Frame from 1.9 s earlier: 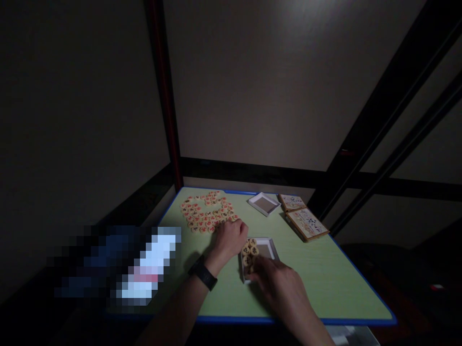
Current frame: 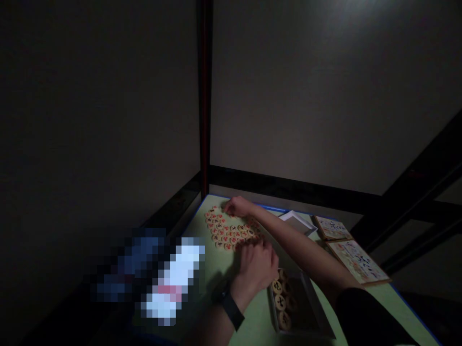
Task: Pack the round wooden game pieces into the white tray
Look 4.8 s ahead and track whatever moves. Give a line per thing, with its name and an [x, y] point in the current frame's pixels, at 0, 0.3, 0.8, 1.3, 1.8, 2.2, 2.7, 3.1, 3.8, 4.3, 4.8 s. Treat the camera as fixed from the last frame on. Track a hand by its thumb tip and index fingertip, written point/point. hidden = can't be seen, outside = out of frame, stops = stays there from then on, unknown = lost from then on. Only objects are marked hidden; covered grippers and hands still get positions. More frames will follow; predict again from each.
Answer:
round wooden piece with black character: hidden hidden hidden hidden [207, 215] [213, 211] [273, 236] [307, 312] [295, 322] stops
left hand: [271, 252]/[268, 250] [274, 256]/[270, 258] [274, 259]/[270, 261] [275, 258]/[271, 262] [272, 260]/[271, 259] [273, 257]/[270, 258] [271, 251]/[268, 253] [272, 252]/[268, 256] stops
right hand: [232, 213]/[225, 215] [221, 220]/[215, 221] [216, 222]/[211, 221] [220, 219]/[210, 219] [210, 223]/[208, 222] [217, 215]/[213, 215] [272, 242]/[267, 238] [309, 324]/[298, 314] [304, 341]/[301, 331] [306, 311]/[304, 306] [269, 228]/[260, 229]

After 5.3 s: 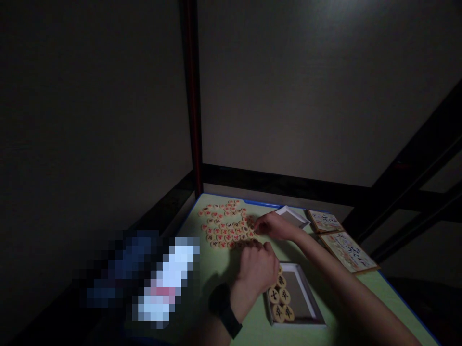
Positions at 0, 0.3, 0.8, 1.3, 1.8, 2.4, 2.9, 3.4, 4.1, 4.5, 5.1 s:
round wooden piece with black character: hidden hidden [255, 241] [270, 260] [293, 291] [289, 313] stops
left hand: [272, 256]/[266, 254] [287, 267]/[283, 267] [294, 272]/[289, 277] [264, 245]/[263, 247] [265, 247]/[261, 254] [266, 249]/[262, 255] [265, 248]/[262, 254] [266, 248]/[262, 255] [235, 250]/[226, 240] [237, 243]/[232, 237] [241, 239]/[240, 235]
right hand: [265, 232]/[255, 234] [268, 243]/[260, 243] [261, 242]/[259, 242] [257, 244]/[253, 238] [295, 295]/[288, 292] [290, 318]/[290, 323] [299, 293]/[298, 289] [298, 272]/[286, 265] [279, 247]/[275, 239] [257, 236]/[251, 226] [259, 231]/[255, 225]

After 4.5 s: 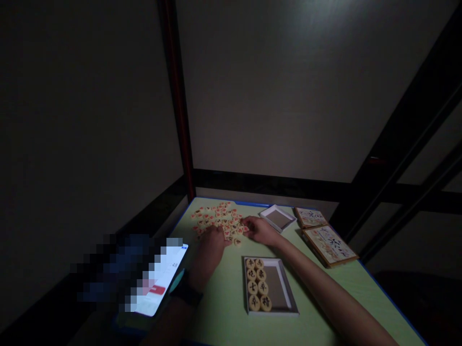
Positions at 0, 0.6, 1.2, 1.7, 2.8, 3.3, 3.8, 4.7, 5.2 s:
round wooden piece with red character: hidden hidden [228, 203] [224, 205] [251, 224] [268, 242] [273, 241] [267, 241] [267, 262]
round wooden piece with red character: hidden hidden hidden hidden [237, 222] [263, 240] [258, 237] [265, 243] [267, 254]
left hand: [226, 242]/[223, 236] [230, 238]/[229, 234] [253, 248]/[251, 245] [252, 249]/[250, 246] [240, 228]/[244, 231] [274, 247]/[268, 245] [265, 236]/[263, 234] [267, 237]/[267, 236] [251, 238]/[256, 245]
right hand: [246, 235]/[241, 226] [248, 229]/[244, 225] [230, 205]/[228, 206] [226, 207]/[224, 207] [250, 228]/[248, 220] [269, 249]/[268, 241] [272, 246]/[268, 234] [271, 245]/[263, 237] [270, 265]/[266, 269]

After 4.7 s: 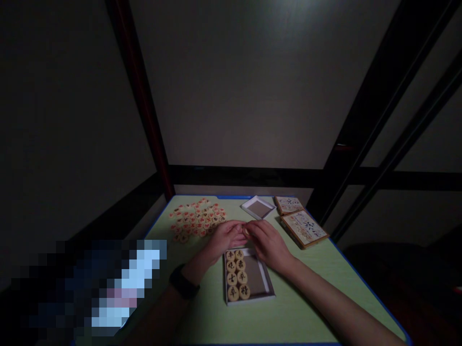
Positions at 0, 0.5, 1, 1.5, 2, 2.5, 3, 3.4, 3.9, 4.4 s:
round wooden piece with red character: [246, 232] [247, 252] [249, 250] [246, 253] stops
round wooden piece with red character: [244, 234] [247, 244] [249, 254] hidden hidden hidden hidden hidden hidden hidden
left hand: [245, 227]/[247, 226] [232, 230]/[237, 237] [234, 233]/[240, 239] [236, 234]/[242, 241] [237, 235]/[242, 241] [237, 235]/[242, 240] [237, 235]/[242, 240] [237, 235]/[243, 241] [233, 232]/[237, 236] [224, 229]/[224, 229]
right hand: [250, 235]/[242, 228] [250, 255]/[246, 259] [254, 253]/[248, 253] [250, 257]/[240, 249] [249, 256]/[241, 251] [249, 257]/[243, 253] [258, 257]/[242, 252] [257, 255]/[241, 252] [259, 249]/[244, 247] [257, 234]/[248, 232]

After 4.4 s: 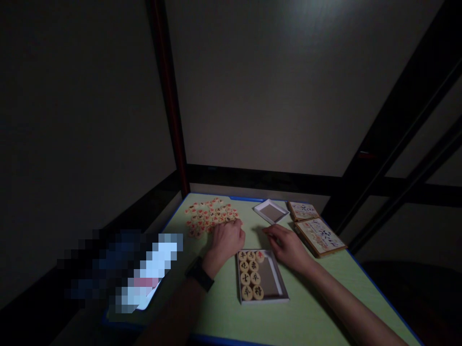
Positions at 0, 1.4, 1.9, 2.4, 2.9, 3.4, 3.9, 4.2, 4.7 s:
round wooden piece with red character: hidden hidden [216, 200] [223, 196] [257, 224] [271, 243] [267, 259] stops
round wooden piece with red character: hidden hidden hidden [226, 215] [252, 224] [254, 226] [255, 228] [256, 229] [257, 234]
left hand: [237, 230]/[237, 229] [236, 231]/[234, 235] [236, 232]/[235, 235] [234, 220]/[236, 223] [256, 221]/[254, 220] [256, 227]/[256, 221] [256, 229]/[257, 224] [259, 229]/[260, 225] [262, 233]/[261, 229]
right hand: [270, 238]/[261, 235] [227, 204]/[224, 201] [219, 201]/[216, 203] [227, 201]/[222, 197] [259, 230]/[254, 224] [270, 251]/[268, 247] [262, 269]/[268, 261] [272, 263]/[270, 257] [271, 263]/[266, 259]

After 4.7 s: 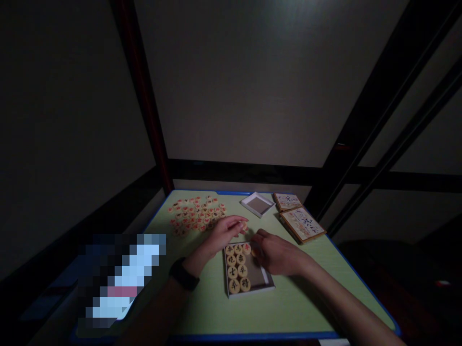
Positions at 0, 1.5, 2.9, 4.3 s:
round wooden piece with red character: [243, 228] [246, 228] [255, 248] [257, 246]
left hand: [248, 226]/[248, 222] [249, 226]/[248, 230] [231, 219]/[229, 229] [227, 228]/[226, 222]
right hand: [258, 254]/[253, 251] [250, 240]/[247, 227] [257, 254]/[258, 253] [246, 218]/[237, 220]

